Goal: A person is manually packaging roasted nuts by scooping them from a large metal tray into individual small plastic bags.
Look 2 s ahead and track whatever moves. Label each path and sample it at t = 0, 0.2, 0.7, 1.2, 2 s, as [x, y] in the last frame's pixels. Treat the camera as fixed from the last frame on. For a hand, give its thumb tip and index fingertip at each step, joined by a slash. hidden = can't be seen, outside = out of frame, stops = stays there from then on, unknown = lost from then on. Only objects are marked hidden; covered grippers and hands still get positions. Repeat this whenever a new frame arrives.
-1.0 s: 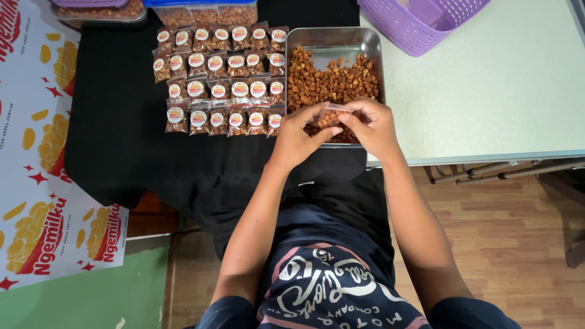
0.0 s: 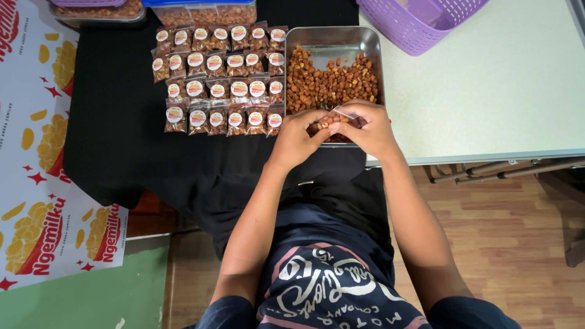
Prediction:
left hand: [334, 129]/[332, 113] [334, 130]/[333, 114] [334, 126]/[329, 108] [333, 127]/[331, 104] [332, 132]/[323, 94]
right hand: [330, 126]/[333, 113] [330, 125]/[333, 113] [334, 120]/[338, 107] [342, 115]/[345, 108] [334, 123]/[344, 87]

